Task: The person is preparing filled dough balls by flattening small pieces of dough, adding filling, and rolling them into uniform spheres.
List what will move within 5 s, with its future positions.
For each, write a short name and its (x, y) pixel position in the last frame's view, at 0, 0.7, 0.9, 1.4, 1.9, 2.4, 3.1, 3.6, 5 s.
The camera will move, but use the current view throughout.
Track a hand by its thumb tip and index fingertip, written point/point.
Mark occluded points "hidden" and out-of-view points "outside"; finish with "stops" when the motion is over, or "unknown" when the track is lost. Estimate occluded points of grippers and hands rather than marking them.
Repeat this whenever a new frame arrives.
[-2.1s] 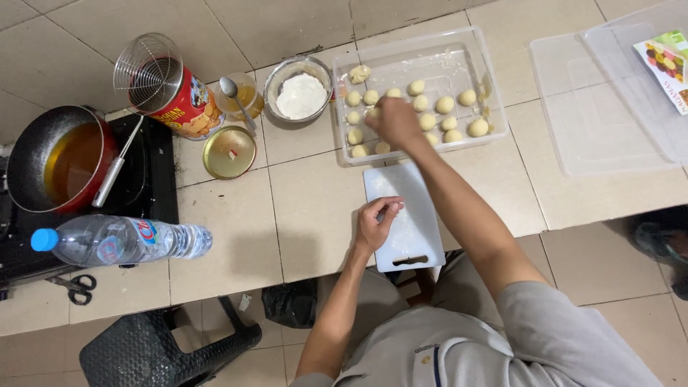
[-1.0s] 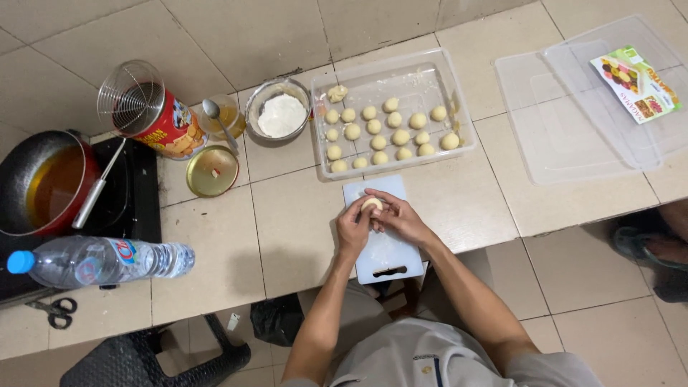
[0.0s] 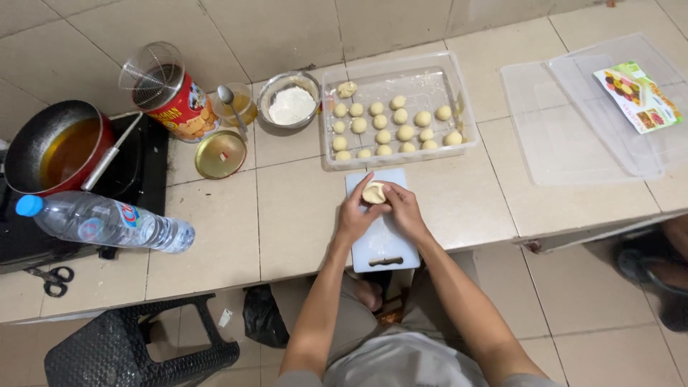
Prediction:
left hand: (390, 209)/(370, 173) (380, 204)/(374, 179) (371, 198)/(372, 179) (368, 193)/(369, 185) (372, 195)/(370, 187) (364, 190)/(366, 186) (366, 191)/(367, 187) (370, 194)/(367, 192) (367, 193)/(369, 185)
right hand: (385, 185)/(372, 180) (385, 182)/(367, 188) (382, 189)/(375, 181) (374, 196)/(373, 183) (375, 197)/(372, 184) (372, 202)/(372, 184) (375, 204)/(369, 185) (365, 211)/(370, 178) (374, 198)/(372, 190)

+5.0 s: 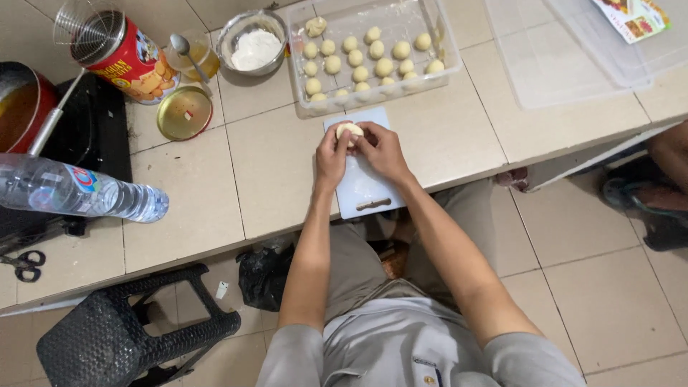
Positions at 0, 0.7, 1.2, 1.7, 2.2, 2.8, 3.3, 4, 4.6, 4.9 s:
left hand: (347, 131)/(348, 123) (341, 129)/(344, 127) (339, 129)/(339, 122) (341, 130)/(342, 123) (346, 132)/(348, 127) (358, 140)/(351, 119) (346, 128)/(348, 124) (345, 123)/(343, 124) stops
right hand: (355, 136)/(351, 127) (366, 122)/(356, 118) (354, 135)/(349, 127) (355, 133)/(349, 128) (352, 134)/(348, 131) (357, 137)/(351, 127) (355, 134)/(350, 130) (353, 133)/(348, 123) (355, 130)/(351, 125) (357, 126)/(355, 125)

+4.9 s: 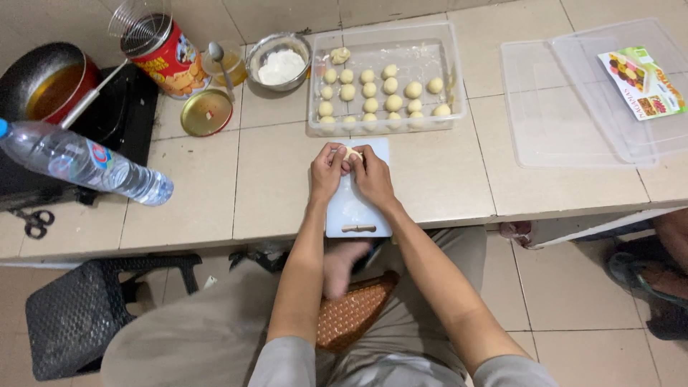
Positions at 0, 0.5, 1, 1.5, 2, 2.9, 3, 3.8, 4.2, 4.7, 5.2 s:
small pale dough ball: (353, 155) (354, 159) (344, 155) (343, 144) (348, 136) stops
left hand: (342, 149)/(345, 149) (341, 152)/(345, 148) (338, 153)/(341, 149) (336, 146)/(339, 143) (342, 134)/(344, 130) (342, 137)/(345, 132) stops
right hand: (353, 155)/(353, 154) (350, 155)/(353, 154) (342, 155)/(343, 151) (343, 142)/(344, 137) (349, 136)/(352, 129) (347, 139)/(349, 131) (347, 137)/(348, 131) (351, 137)/(351, 132) (342, 136)/(346, 132) (346, 140)/(350, 135) (356, 133)/(352, 132)

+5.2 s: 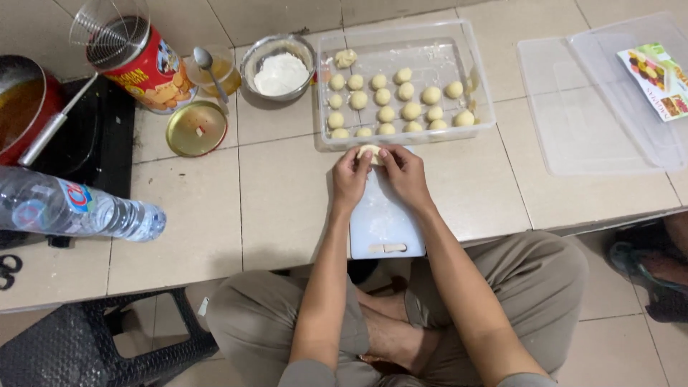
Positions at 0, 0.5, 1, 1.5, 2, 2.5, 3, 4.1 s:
left hand: (368, 151)/(369, 150) (367, 153)/(368, 147) (371, 153)/(370, 150) (369, 152)/(370, 149) (374, 155)/(374, 153) (370, 157)/(372, 152) (377, 153)/(381, 139) (381, 156)/(369, 147)

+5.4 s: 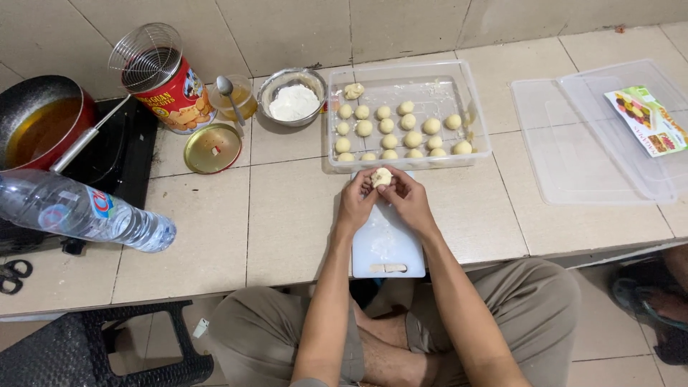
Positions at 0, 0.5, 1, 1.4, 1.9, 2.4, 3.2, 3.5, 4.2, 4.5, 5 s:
small pale dough ball: (381, 177) (383, 179) (380, 183) (383, 182) (371, 183) (382, 179) (372, 181) (382, 179) (371, 188) (377, 187) (368, 187)
left hand: (381, 186)/(377, 168) (377, 183)/(384, 172) (374, 179)/(375, 178) (373, 176)/(375, 177) (371, 178)/(375, 173) (381, 183)/(381, 178) (367, 180)/(370, 180) (369, 178)/(371, 167) (382, 185)/(381, 182) (379, 179)/(385, 173) (369, 181)/(369, 197)
right hand: (378, 189)/(384, 168) (380, 180)/(384, 170) (385, 178)/(378, 182) (381, 185)/(379, 181) (373, 193)/(382, 164) (393, 176)/(388, 180) (369, 194)/(384, 178) (381, 184)/(384, 189) (366, 194)/(377, 205) (367, 196)/(377, 200) (366, 200)/(377, 203)

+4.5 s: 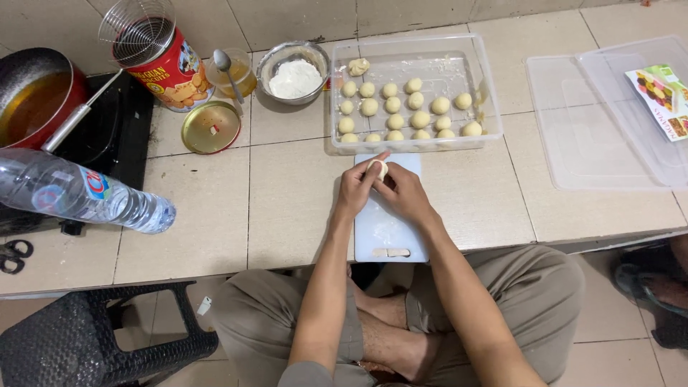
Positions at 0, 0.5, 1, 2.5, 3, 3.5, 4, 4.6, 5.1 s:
small pale dough ball: (380, 169) (371, 168) (368, 160) (368, 167) (362, 167) (355, 167) (357, 171) (374, 175) (382, 172)
left hand: (382, 161)/(389, 154) (372, 162)/(371, 179) (384, 165)/(364, 151) (382, 168)/(373, 159) (367, 159)/(372, 164) (362, 157)/(373, 163) (352, 154)/(365, 174) (364, 161)/(385, 158) (388, 172)/(388, 166)
right hand: (369, 178)/(379, 183) (368, 182)/(380, 185) (375, 174)/(384, 180) (376, 175)/(382, 179) (369, 182)/(381, 155) (367, 188)/(377, 153) (363, 194)/(372, 157) (367, 185)/(366, 160) (376, 178)/(375, 168)

